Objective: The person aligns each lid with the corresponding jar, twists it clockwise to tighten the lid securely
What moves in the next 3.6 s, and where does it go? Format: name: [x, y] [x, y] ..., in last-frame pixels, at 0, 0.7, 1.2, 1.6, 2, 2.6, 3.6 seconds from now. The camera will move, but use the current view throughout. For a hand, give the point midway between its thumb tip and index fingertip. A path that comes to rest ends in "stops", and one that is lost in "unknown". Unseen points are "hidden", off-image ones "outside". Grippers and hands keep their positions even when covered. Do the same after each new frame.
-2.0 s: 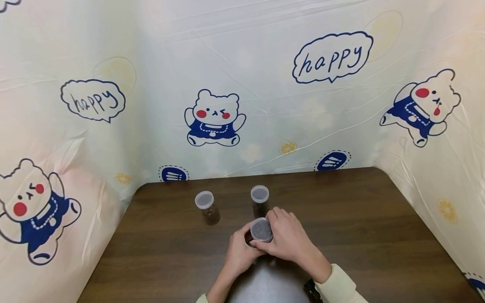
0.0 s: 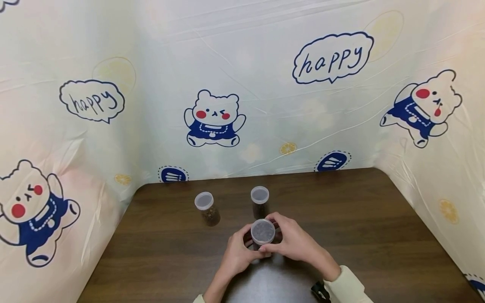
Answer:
clear plastic jar with dark contents: [260, 240] [263, 237] [271, 231] [280, 225] [288, 220] [301, 212] [309, 203]
round translucent plastic lid: [262, 231] [265, 227] [275, 221] [284, 215] [292, 210] [305, 203] [313, 193]
left hand: [259, 239] [261, 237] [271, 231] [280, 225] [289, 220] [299, 213] [306, 202]
right hand: [254, 235] [257, 233] [267, 226] [276, 221] [285, 215] [298, 208] [309, 197]

